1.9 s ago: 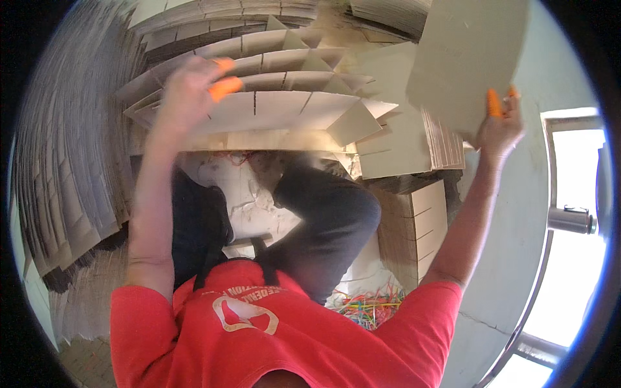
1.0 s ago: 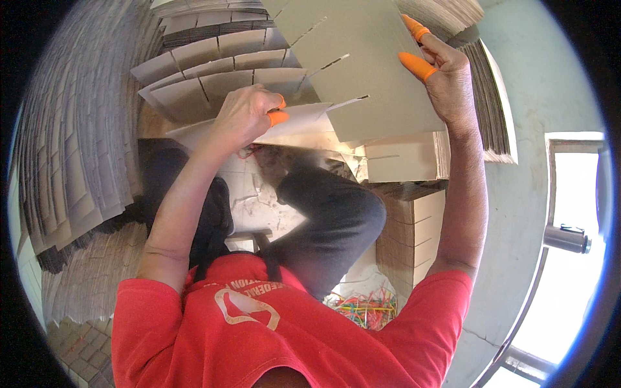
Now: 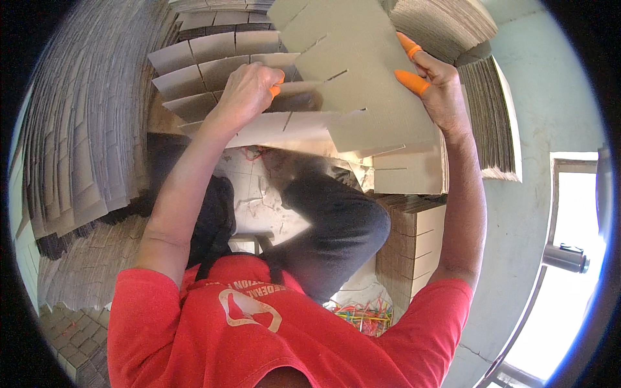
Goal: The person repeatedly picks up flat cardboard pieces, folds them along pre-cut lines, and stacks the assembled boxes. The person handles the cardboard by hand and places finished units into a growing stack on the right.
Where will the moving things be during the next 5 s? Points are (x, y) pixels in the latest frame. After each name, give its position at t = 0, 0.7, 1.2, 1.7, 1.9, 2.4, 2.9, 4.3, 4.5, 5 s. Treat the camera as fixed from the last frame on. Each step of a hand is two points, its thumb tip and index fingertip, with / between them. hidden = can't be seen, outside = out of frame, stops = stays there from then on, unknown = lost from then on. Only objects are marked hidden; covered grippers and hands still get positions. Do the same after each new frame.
cardboard divider grid: (262, 92) (276, 83) (298, 88) (277, 91) (241, 83) (226, 87) (226, 88) (242, 91) (206, 92) (191, 97)
short slotted cardboard sheet: (354, 73) (314, 83) (316, 89) (316, 89) hidden hidden hidden hidden hidden hidden
short slotted cardboard sheet: hidden (417, 124) (415, 138) (456, 80) (349, 67) (307, 67) (271, 75) (257, 79) hidden hidden
short slotted cardboard sheet: hidden hidden hidden hidden hidden hidden hidden (367, 63) (281, 55) (232, 78)
left hand: (273, 88)/(274, 81) (252, 35)/(253, 25) (231, 102)/(234, 78) (250, 122)/(246, 101) (255, 122)/(253, 112) (257, 122)/(256, 114) (249, 115)/(252, 114) (217, 127)/(213, 109) (223, 127)/(222, 116) (225, 127)/(223, 117)
right hand: (400, 77)/(399, 46) (337, 111)/(322, 80) (427, 159)/(444, 147) (490, 97)/(517, 81) (410, 60)/(423, 14) (352, 53)/(349, 22) (296, 70)/(288, 54) (439, 64)/(469, 31) (333, 44)/outside (263, 54)/(252, 23)

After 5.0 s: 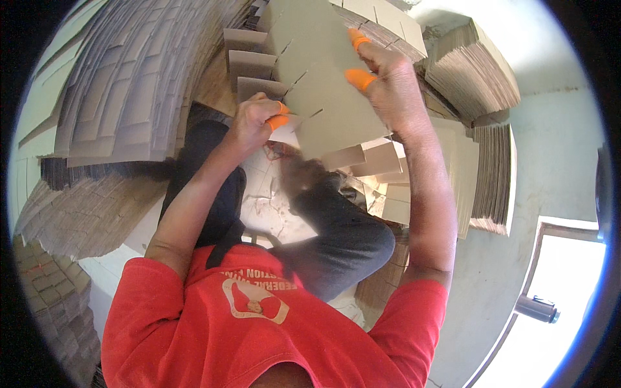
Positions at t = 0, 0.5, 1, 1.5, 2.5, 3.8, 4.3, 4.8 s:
cardboard divider grid: (262, 82) (327, 91) (332, 104) (434, 81) outside hidden hidden hidden
short slotted cardboard sheet: (320, 82) (288, 78) hidden hidden hidden hidden hidden hidden
short slotted cardboard sheet: hidden hidden (440, 166) (429, 174) (495, 165) (454, 109) (461, 114) (453, 112)
long slotted cardboard sheet: hidden hidden hidden hidden outside (364, 13) (359, 40) (350, 99)
left hand: (284, 121)/(285, 111) (283, 118)/(285, 109) (294, 88)/(329, 56) (373, 49)/(372, 25) outside (387, 33)/(397, 30) (371, 79)/(386, 75) (387, 112)/(401, 87)
right hand: (355, 75)/(354, 45) (295, 123)/(297, 106) (352, 110)/(363, 102) (454, 196)/(469, 197) (475, 204)/(485, 202) (441, 136)/(437, 134) (431, 141)/(433, 128) (412, 139)/(415, 125)

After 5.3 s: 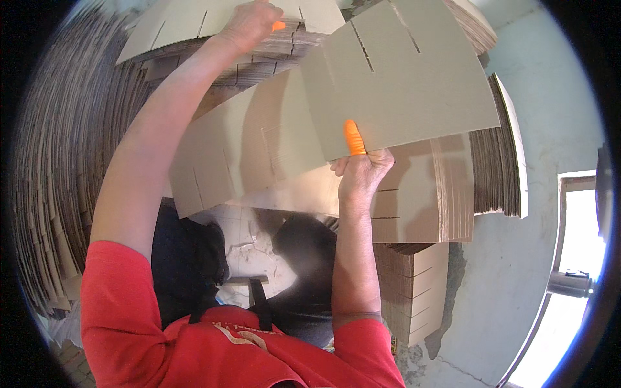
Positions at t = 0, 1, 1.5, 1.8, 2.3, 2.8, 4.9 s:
short slotted cardboard sheet: (398, 82) (401, 85) (399, 82) (387, 77) (376, 79) (375, 77) (371, 91)
long slotted cardboard sheet: (257, 141) (253, 146) (252, 165) (245, 168) (234, 172) hidden hidden
long slotted cardboard sheet: (218, 21) (204, 48) (221, 70) (234, 129) (259, 121) (252, 143) hidden
long slotted cardboard sheet: hidden hidden hidden (230, 22) (217, 24) (211, 33) (267, 144)
left hand: (268, 23)/(272, 16) (271, 44)/(279, 37) (281, 95)/(296, 83) (305, 166)/(311, 150) (291, 43)/(289, 6) (279, 37)/(288, 27) (284, 21)/(297, 9)
right hand: (358, 144)/(347, 130) (362, 139)/(352, 125) (357, 138)/(354, 128) (369, 147)/(357, 132) (349, 151)/(353, 149) (364, 148)/(353, 131) (366, 130)/(369, 132)

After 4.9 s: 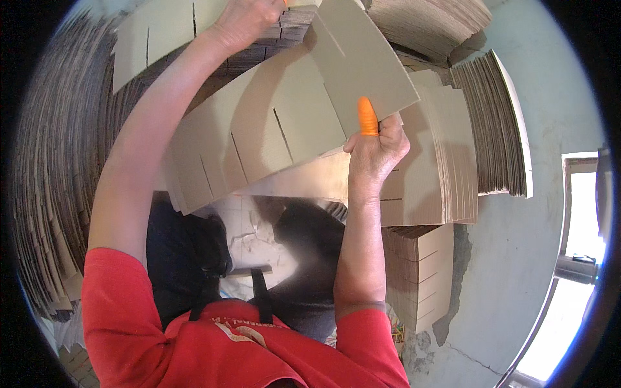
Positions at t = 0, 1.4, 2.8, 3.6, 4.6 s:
short slotted cardboard sheet: (361, 66) (312, 68) (332, 180) stops
long slotted cardboard sheet: hidden (263, 184) (259, 161) (254, 184) (242, 191)
long slotted cardboard sheet: hidden hidden (254, 132) (222, 155) (222, 155)
long slotted cardboard sheet: (257, 126) hidden (230, 92) stops
long slotted cardboard sheet: (184, 29) hidden (223, 69) stops
short slotted cardboard sheet: hidden (418, 184) (403, 156) (465, 122) (330, 126)
left hand: (271, 6)/outside (286, 152)/(281, 75) (270, 129)/(280, 122) (298, 174)/(300, 154) (249, 169)/(244, 163)
right hand: (360, 110)/(364, 112) (333, 77)/(326, 58) (423, 192)/(447, 176) (512, 175)/(533, 150) (410, 135)/(420, 88)

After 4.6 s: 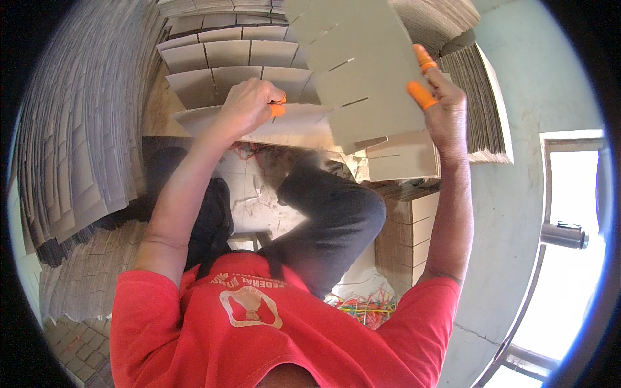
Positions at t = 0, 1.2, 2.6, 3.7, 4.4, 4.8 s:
short slotted cardboard sheet: (364, 145) (364, 145) (364, 145) (364, 145) (344, 66) (346, 68)
long slotted cardboard sheet: (277, 121) (278, 123) (278, 123) (278, 123) (288, 151) (292, 149)
long slotted cardboard sheet: (257, 82) (257, 82) (257, 82) (257, 82) (284, 129) (288, 130)
long slotted cardboard sheet: (247, 54) (257, 61) (250, 70) (263, 70) (255, 90) (254, 85)
long slotted cardboard sheet: (243, 34) (243, 34) (249, 41) (256, 44) (250, 60) (251, 58)
short slotted cardboard sheet: (359, 68) (325, 74) (313, 77) (316, 87) (310, 97) (311, 94)
left hand: (280, 109)/(275, 104) (250, 49)/(248, 46) (240, 34)/(240, 29) (256, 80)/(246, 98) (304, 114)/(307, 108) (291, 97)/(296, 99)
right hand: (411, 83)/(418, 52) (362, 100)/(357, 51) (345, 123)/(339, 76) (311, 72)/(310, 61) (313, 97)/(301, 89) (312, 95)/(302, 86)

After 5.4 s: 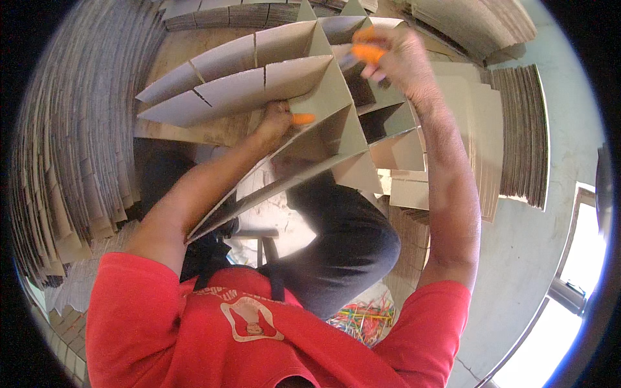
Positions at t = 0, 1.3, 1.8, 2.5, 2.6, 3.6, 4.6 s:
short slotted cardboard sheet: (386, 97) (400, 100) stops
long slotted cardboard sheet: (301, 179) (308, 154) (295, 192) (269, 178) (265, 179) (265, 174) (313, 171)
long slotted cardboard sheet: (301, 145) (275, 88) stops
long slotted cardboard sheet: (262, 85) (259, 57) stops
long slotted cardboard sheet: (254, 51) (160, 77) stops
short slotted cardboard sheet: (335, 97) (350, 100) stops
short slotted cardboard sheet: (441, 141) (442, 147) (522, 129) (337, 112) (336, 105) (283, 67) (286, 102)
left hand: (312, 116)/(312, 108) (210, 156)/(208, 150) (245, 166)/(233, 126) (266, 146)/(265, 138) (266, 143)/(265, 137) (261, 129)/(266, 127) (237, 159)/(229, 120)
right hand: (359, 57)/(349, 39) (452, 178)/(470, 166) (510, 176)/(521, 173) (427, 114)/(446, 47) (420, 109)/(440, 41) (334, 120)/(325, 49) (462, 169)/(479, 158)

